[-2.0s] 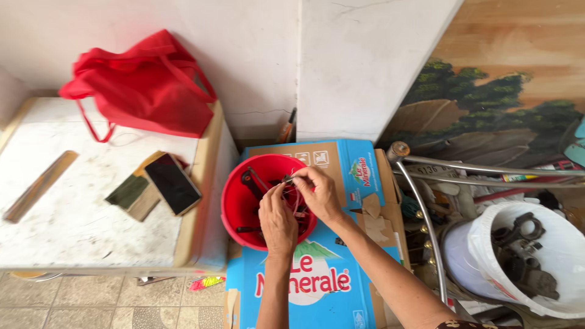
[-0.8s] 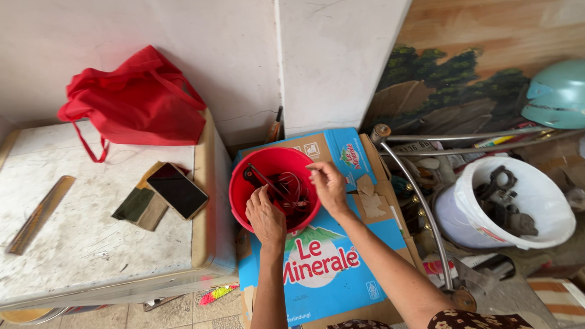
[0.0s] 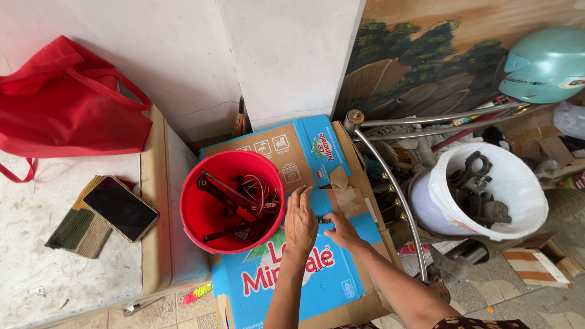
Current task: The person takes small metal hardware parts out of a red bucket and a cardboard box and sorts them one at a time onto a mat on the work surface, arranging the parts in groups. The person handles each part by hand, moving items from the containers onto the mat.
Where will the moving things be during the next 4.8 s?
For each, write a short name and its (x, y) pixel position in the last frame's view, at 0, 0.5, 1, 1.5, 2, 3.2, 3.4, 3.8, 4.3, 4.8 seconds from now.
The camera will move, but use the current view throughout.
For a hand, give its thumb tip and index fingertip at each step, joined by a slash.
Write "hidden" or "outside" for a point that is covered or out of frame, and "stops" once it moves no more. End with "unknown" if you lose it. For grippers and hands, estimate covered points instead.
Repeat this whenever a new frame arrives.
red plastic bucket: (232, 202) (232, 202) (232, 202) (232, 202) (233, 200) (319, 210) (317, 212) (305, 198) stops
white bucket of engine parts: (482, 192) (482, 192) (482, 192) (482, 192) (482, 192) (482, 192) (482, 192) (482, 192) (482, 192) (483, 204)
small black ribbed metal part: (324, 220) (323, 220) (279, 180) (200, 225) hidden hidden hidden hidden hidden hidden
left hand: (307, 207)/(309, 186) (307, 210)/(308, 190) (244, 205)/(244, 187) (189, 231)/(182, 210) (188, 224)/(179, 203) (281, 210)/(272, 195) (306, 206)/(302, 185) (404, 223)/(402, 216) (437, 230)/(440, 210) (445, 222)/(438, 203)
right hand: (325, 233)/(325, 219) (323, 223)/(328, 218) (285, 182)/(287, 175) (224, 213)/(229, 205) (275, 188)/(283, 166) (365, 220)/(374, 214) (371, 220)/(378, 218) (435, 239)/(441, 244) (489, 261)/(499, 252) (484, 250)/(497, 234)

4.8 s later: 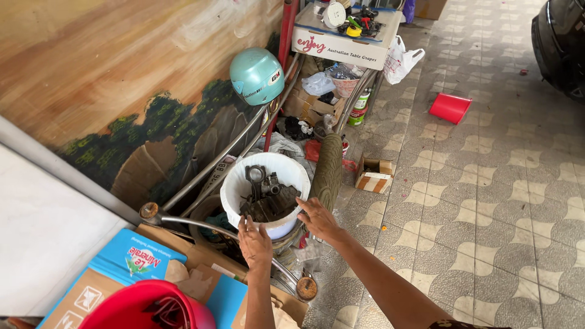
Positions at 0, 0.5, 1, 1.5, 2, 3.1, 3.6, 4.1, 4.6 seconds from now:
left hand: (262, 224)/(247, 215) (246, 215)/(226, 207) (235, 211)/(221, 212) (233, 210)/(225, 223) (230, 214)/(228, 225) (232, 202)/(228, 208) (223, 218)/(220, 224) (258, 171)/(250, 164) (374, 137)/(372, 127)
right hand: (299, 216)/(297, 198) (304, 202)/(307, 179) (296, 174)/(297, 168) (295, 171)/(297, 163) (293, 172)/(297, 165) (298, 176)/(302, 168) (293, 175)/(297, 167) (297, 172)/(307, 165) (389, 155)/(388, 157)

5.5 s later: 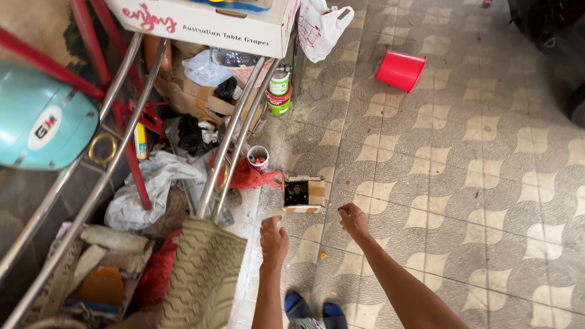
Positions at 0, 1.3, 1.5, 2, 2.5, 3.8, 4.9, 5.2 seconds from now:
small cardboard box of metal parts: (303, 194) (306, 203) (306, 205) (305, 206) (308, 209) (277, 186) outside outside
left hand: (283, 229)/(279, 216) (291, 209)/(285, 200) (289, 208)/(285, 202) (289, 203)/(280, 192) (286, 206)/(284, 208) (229, 197)/(213, 194) outside outside
right hand: (340, 209)/(340, 210) (321, 213)/(321, 212) (322, 216)/(321, 214) (314, 206)/(309, 198) (336, 200)/(331, 194) (331, 162)/(320, 157) outside outside

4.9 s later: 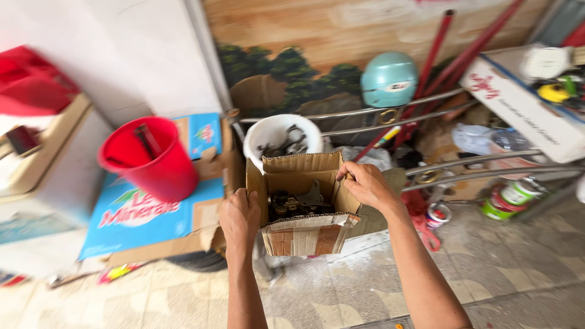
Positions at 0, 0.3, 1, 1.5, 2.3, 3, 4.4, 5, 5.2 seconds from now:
red plastic bucket: (148, 157) (148, 157) (148, 157) (148, 157) (148, 157) (170, 148) (183, 109) stops
small cardboard box of metal parts: (303, 203) (259, 218) (208, 190) (210, 197) (221, 199) (228, 202) (228, 202) (227, 195) (226, 192)
left hand: (254, 192)/(248, 202) (203, 218)/(200, 230) (158, 197)/(158, 208) (173, 206)/(169, 212) (165, 183)/(151, 191) (157, 164)/(140, 161) (170, 119)/(152, 110) (201, 146)/(182, 137) (204, 158)/(192, 152)
right hand: (349, 181)/(342, 178) (294, 189)/(290, 186) (228, 147)/(225, 147) (221, 153)/(217, 152) (209, 148)/(206, 144) (204, 144)/(210, 139) (206, 109)/(211, 106) (234, 174)/(218, 169) (234, 180)/(212, 172)

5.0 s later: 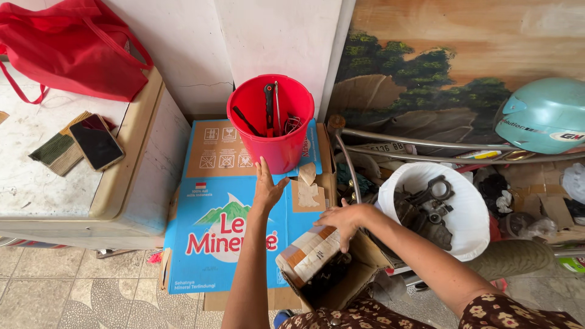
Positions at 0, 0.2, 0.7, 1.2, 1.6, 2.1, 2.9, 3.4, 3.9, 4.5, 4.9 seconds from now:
red plastic bucket: (271, 119) (271, 119) (271, 119) (271, 119) (271, 119) (272, 120) (275, 113) (297, 114) (291, 107) stops
small cardboard box of metal parts: (327, 267) (328, 266) (321, 272) (280, 236) (245, 200) (248, 193) (248, 193) (248, 193) (248, 193) (244, 191) (212, 184)
left hand: (289, 179)/(260, 157) (289, 195)/(268, 177) (273, 212)/(268, 208) (229, 209)/(228, 211) (207, 200)/(205, 187) (233, 148)/(222, 132) (258, 136)/(235, 113) (268, 128)/(260, 99) (254, 143)/(243, 130) (240, 163)/(238, 158) (201, 156)/(194, 156)
right hand: (349, 252)/(314, 222) (348, 258)/(310, 231) (318, 224)/(308, 225) (279, 192)/(273, 190) (262, 166)/(264, 162) (294, 148)/(303, 156) (318, 112)/(322, 115) (332, 130)/(338, 130) (319, 125)/(336, 127) (303, 181)/(298, 166) (283, 165)/(278, 146)

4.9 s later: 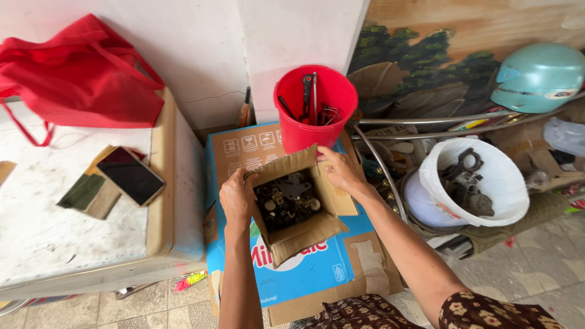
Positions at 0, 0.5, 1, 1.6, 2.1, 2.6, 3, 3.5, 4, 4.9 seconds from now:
small cardboard box of metal parts: (291, 201) (266, 195) (261, 192) (250, 195) (239, 194) (235, 202) (237, 201) (232, 195) (227, 189) (241, 191)
flat silver metal bracket: (294, 186) (294, 186) (294, 186) (294, 186) (294, 186) (294, 186) (294, 186) (294, 186) (294, 186) (295, 170)
left hand: (255, 174)/(247, 176) (231, 179)/(225, 185) (213, 198)/(210, 206) (198, 210)/(180, 182) (241, 216)/(197, 179) (244, 239)/(206, 190) (244, 239)/(207, 190) (240, 240)/(203, 190) (232, 213)/(210, 176) (231, 189)/(238, 173)
right hand: (329, 168)/(319, 149) (302, 156)/(297, 136) (300, 177)/(296, 166) (283, 190)/(291, 167) (283, 187)/(294, 169) (276, 187)/(286, 166) (276, 179)/(279, 173) (269, 170)/(265, 145) (261, 176)/(257, 166) (308, 177)/(311, 171)

